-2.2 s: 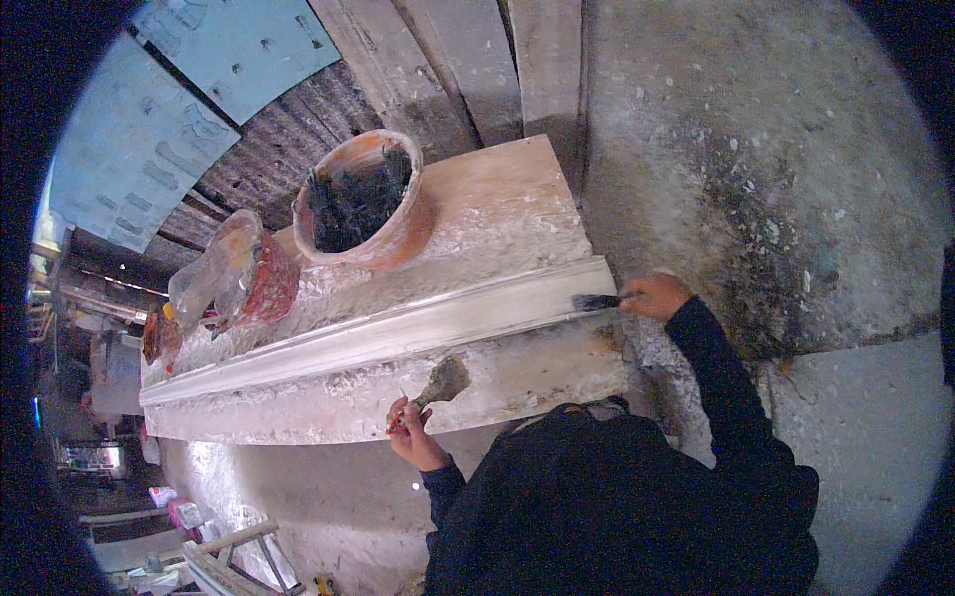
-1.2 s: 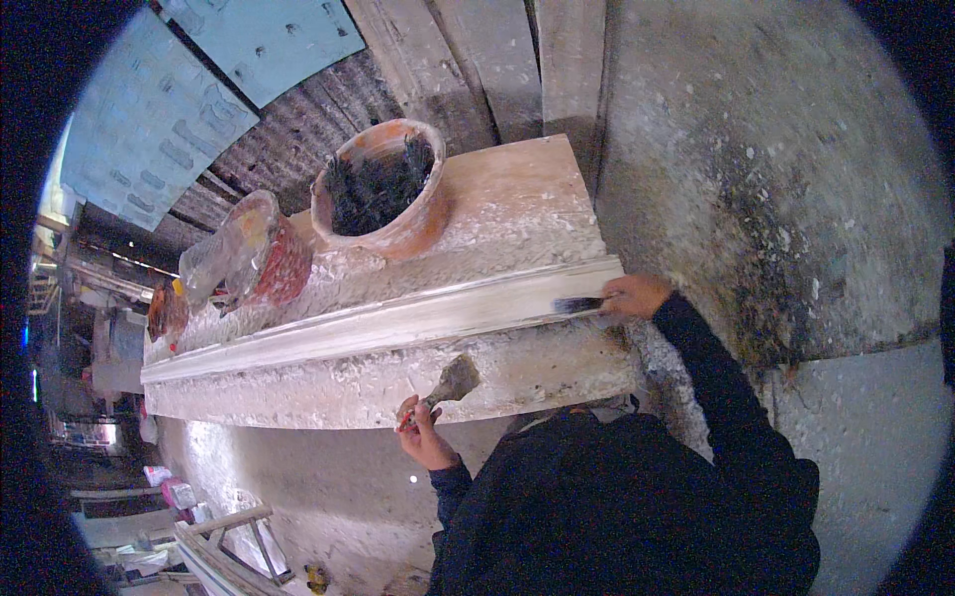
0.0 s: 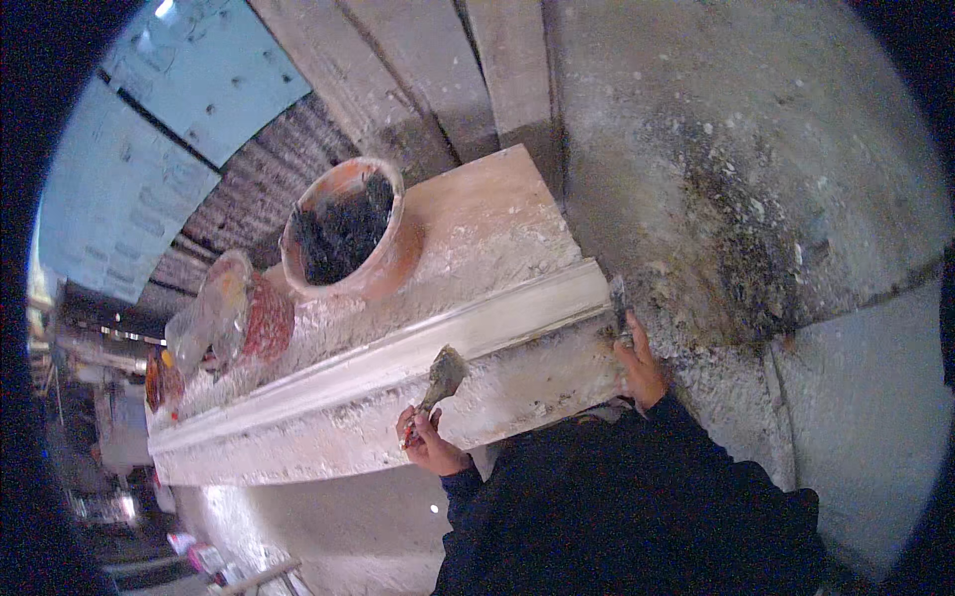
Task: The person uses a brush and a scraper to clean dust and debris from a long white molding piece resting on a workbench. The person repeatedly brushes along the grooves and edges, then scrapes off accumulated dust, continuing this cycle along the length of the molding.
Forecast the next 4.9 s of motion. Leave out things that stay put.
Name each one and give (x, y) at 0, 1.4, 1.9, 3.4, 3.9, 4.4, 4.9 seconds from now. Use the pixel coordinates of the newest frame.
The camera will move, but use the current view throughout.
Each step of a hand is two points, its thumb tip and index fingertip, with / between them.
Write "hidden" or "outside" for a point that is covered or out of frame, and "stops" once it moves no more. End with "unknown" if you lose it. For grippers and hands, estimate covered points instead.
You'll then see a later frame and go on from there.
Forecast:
dusty paintbrush with red handle: (437, 387) (425, 364) (429, 363) (418, 433) (420, 441) (408, 436) (398, 439)
small dark metal scraper: (621, 313) (607, 307) (633, 306) (591, 312) (565, 324) (552, 328) (460, 363)
left hand: (416, 417)/(408, 409) (406, 380)/(406, 373) (420, 378)/(411, 367) (405, 457)/(400, 451) (410, 465)/(405, 459) (395, 456)/(393, 449) (384, 459)/(383, 452)
right hand: (619, 343)/(633, 308) (594, 322)/(609, 308) (644, 318)/(642, 303) (611, 312)/(601, 306) (593, 320)/(588, 312) (576, 325)/(571, 317) (484, 364)/(483, 356)

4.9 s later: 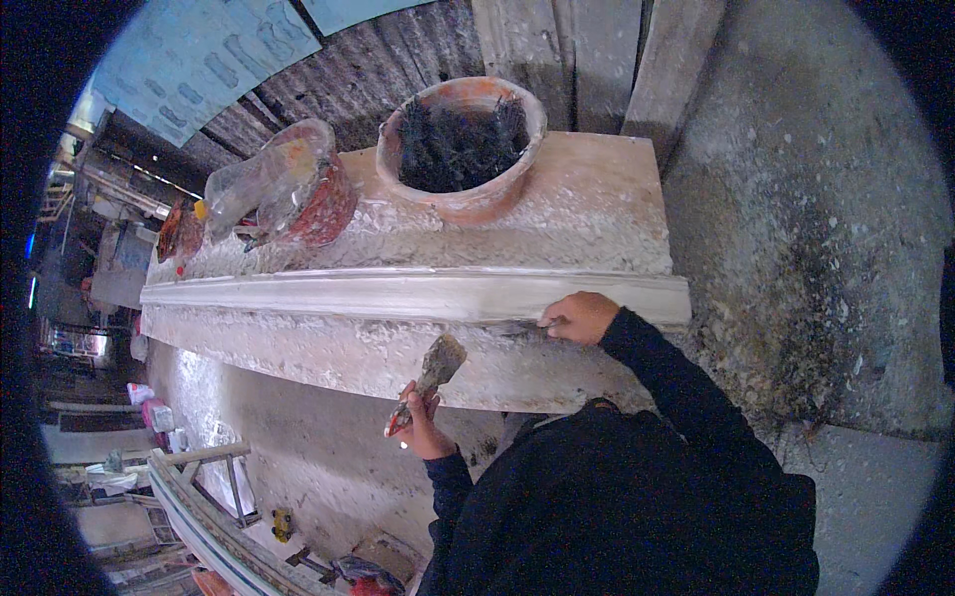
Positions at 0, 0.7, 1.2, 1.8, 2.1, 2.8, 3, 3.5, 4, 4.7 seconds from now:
dusty paintbrush with red handle: (431, 377) (426, 374) (420, 394) (407, 405) (404, 401) (416, 390) stops
small dark metal scraper: (527, 323) (594, 316) (590, 318) (527, 312) (458, 308) (430, 307) (500, 310) (461, 315) (603, 326) (561, 322)
left hand: (411, 393)/(409, 384) (406, 391)/(404, 382) (402, 412)/(401, 402) (391, 424)/(391, 415) (385, 419)/(385, 411) (399, 407)/(400, 399) (405, 408)/(407, 399) (400, 405)/(402, 396) (405, 400)/(406, 391) (400, 407)/(401, 398)
right hand: (552, 335)/(551, 326) (619, 324)/(618, 317) (612, 324)/(606, 312) (548, 313)/(551, 312) (479, 307)/(483, 308) (450, 313)/(455, 305) (526, 314)/(528, 305) (481, 322)/(488, 315) (636, 335)/(628, 322) (595, 334)/(580, 322)

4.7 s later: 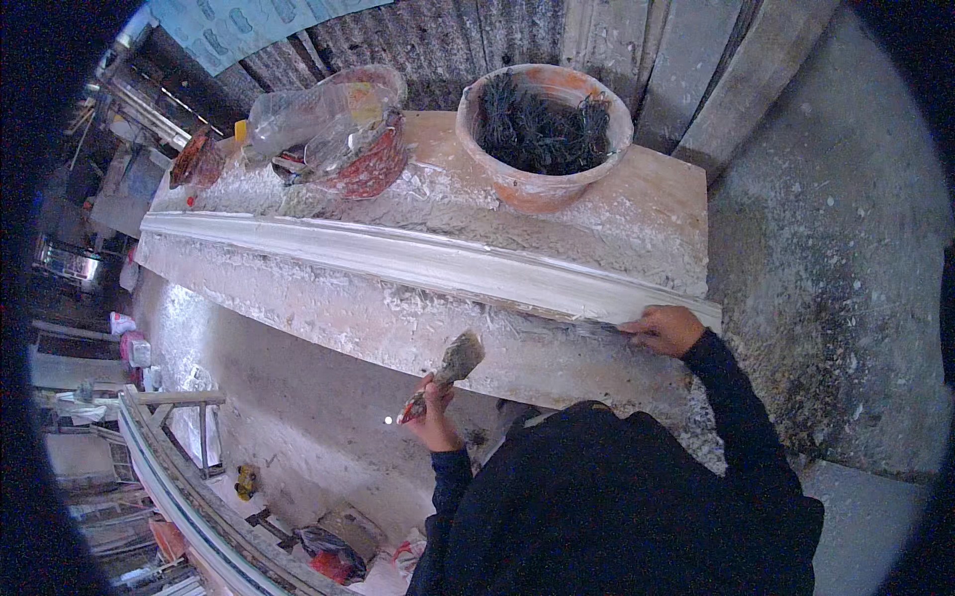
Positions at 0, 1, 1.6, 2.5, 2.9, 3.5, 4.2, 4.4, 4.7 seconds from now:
dusty paintbrush with red handle: (448, 371) (412, 362) (390, 337) (380, 336) (377, 335) (368, 360) (359, 372) (365, 377) (358, 366)
small dark metal scraper: (604, 325) (463, 294) (456, 293) (428, 287) (515, 296) (406, 270) (372, 263) (438, 276) (422, 273)
left hand: (429, 385)/(427, 375) (394, 376)/(395, 369) (369, 346)/(373, 341) (360, 345)/(364, 341) (356, 345)/(361, 341) (349, 373)/(353, 367) (342, 386)/(346, 381) (348, 389)/(352, 384) (343, 381)/(348, 377)
right hand: (636, 342)/(622, 328) (496, 309)/(489, 297) (486, 309)/(479, 297) (456, 302)/(452, 291) (530, 305)/(542, 306) (424, 280)/(435, 278) (389, 271)/(399, 267) (454, 283)/(464, 278) (437, 285)/(447, 279)

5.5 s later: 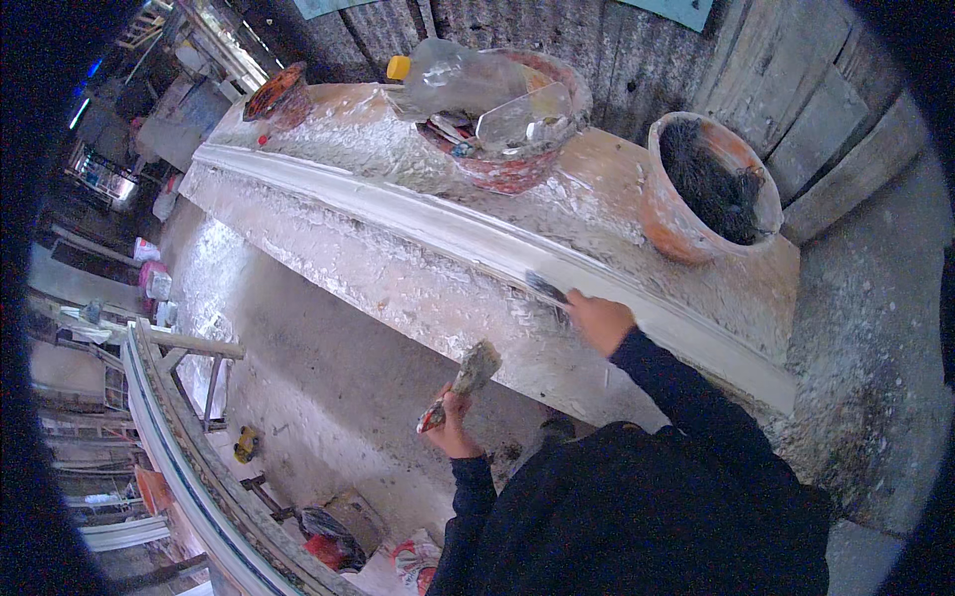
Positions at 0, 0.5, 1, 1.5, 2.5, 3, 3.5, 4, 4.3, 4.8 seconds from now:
dusty paintbrush with red handle: (466, 381) (473, 388) (478, 374) (474, 373) (468, 372) (462, 382) (458, 389) (458, 394) (447, 407) (449, 405)
small dark metal scraper: (549, 289) (585, 308) (581, 314) (566, 306) (552, 302) (540, 292) (529, 287) (469, 263) (492, 270) (479, 266)
left hand: (446, 395)/(445, 389) (457, 398)/(457, 392) (460, 386)/(457, 380) (458, 386)/(456, 379) (453, 383)/(452, 377) (444, 393)/(443, 387) (440, 402)/(441, 396) (439, 409)/(439, 402) (432, 420)/(431, 412) (435, 419)/(434, 415)
right hand: (565, 312)/(574, 304) (612, 324)/(600, 304) (611, 336)/(595, 321) (596, 325)/(582, 312) (580, 315)/(565, 302) (560, 303)/(546, 292) (549, 299)/(536, 288) (493, 277)/(483, 266) (518, 282)/(508, 275) (500, 278)/(492, 268)

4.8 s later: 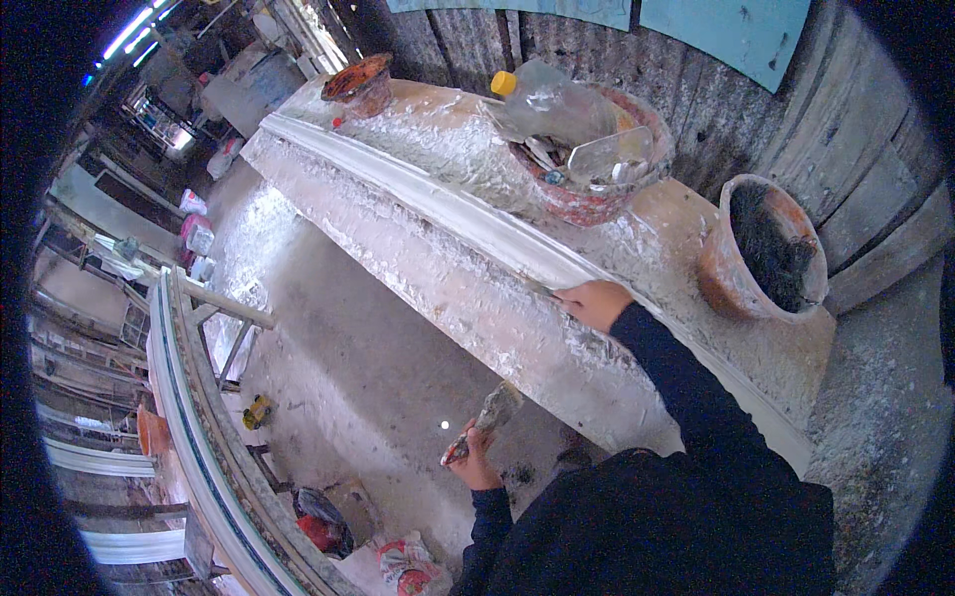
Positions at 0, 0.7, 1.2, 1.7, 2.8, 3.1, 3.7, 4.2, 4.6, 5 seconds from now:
dusty paintbrush with red handle: (488, 419) (565, 394) (780, 459) (669, 404) (744, 431) (616, 354) (665, 377) (546, 271) (583, 279) (557, 275)
small dark metal scraper: (543, 291) (667, 373) (819, 475) (813, 487) (794, 462) (770, 452) (728, 402) (727, 405) (745, 443) (737, 426)
left hand: (472, 430)/(470, 425) (546, 404)/(541, 393) (775, 462)/(775, 454) (672, 413)/(671, 406) (733, 431)/(730, 424) (603, 359)/(603, 352) (652, 373)/(654, 370) (547, 278)/(547, 270) (578, 268)/(569, 269) (546, 273)/(545, 270)
right hand: (562, 306)/(555, 295) (686, 387)/(678, 372) (811, 494)/(818, 480) (806, 504)/(814, 488) (788, 492)/(796, 472) (766, 480)/(775, 459) (719, 432)/(732, 412) (721, 442)/(733, 421) (733, 471)/(746, 452) (729, 458)/(741, 438)

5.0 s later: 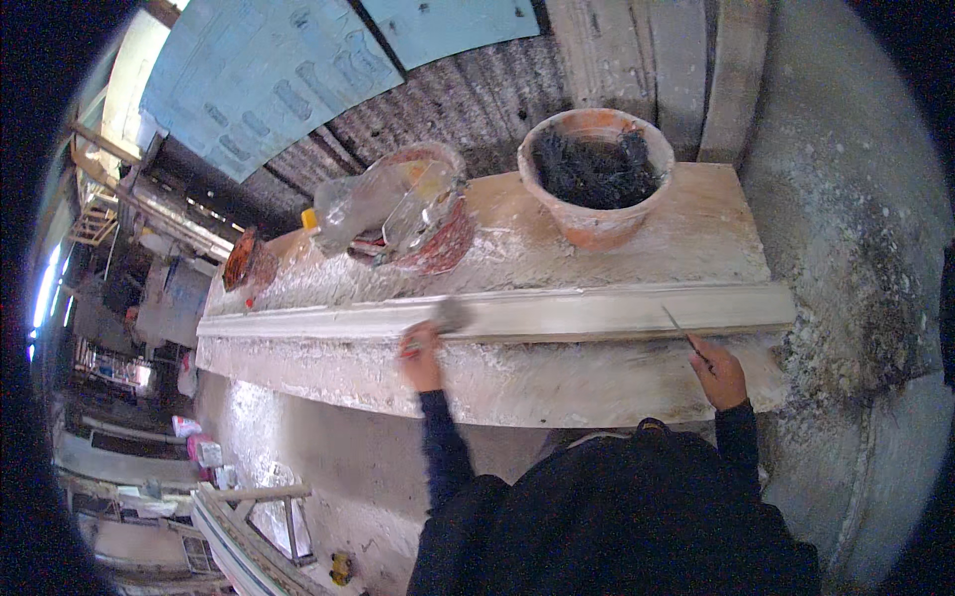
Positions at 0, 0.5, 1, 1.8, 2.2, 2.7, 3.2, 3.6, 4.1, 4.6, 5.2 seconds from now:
dusty paintbrush with red handle: (439, 325) (349, 363) (398, 346) (347, 352) (299, 412) (328, 401) (339, 385) (335, 398) (374, 367) (287, 374) (312, 434)
small dark metal scraper: (680, 329) (645, 336) (516, 330) (456, 337) (388, 337) (386, 329) (451, 343) (377, 343) (392, 310) (459, 344) (383, 337)
left hand: (428, 330)/(429, 327) (356, 374)/(353, 370) (386, 351)/(387, 348) (343, 362)/(343, 359) (294, 420)/(295, 420) (323, 409)/(322, 409) (332, 392)/(332, 390) (328, 408)/(328, 406) (363, 376)/(365, 372) (295, 378)/(294, 374) (307, 442)/(307, 442)
right hand: (693, 360)/(693, 336) (657, 365)/(656, 337) (533, 357)/(534, 329) (467, 345)/(480, 342) (398, 345)/(407, 341) (399, 337)/(403, 325) (474, 350)/(464, 344) (398, 346)/(391, 345) (402, 322)/(400, 310) (475, 357)/(480, 347) (393, 341)/(399, 335)

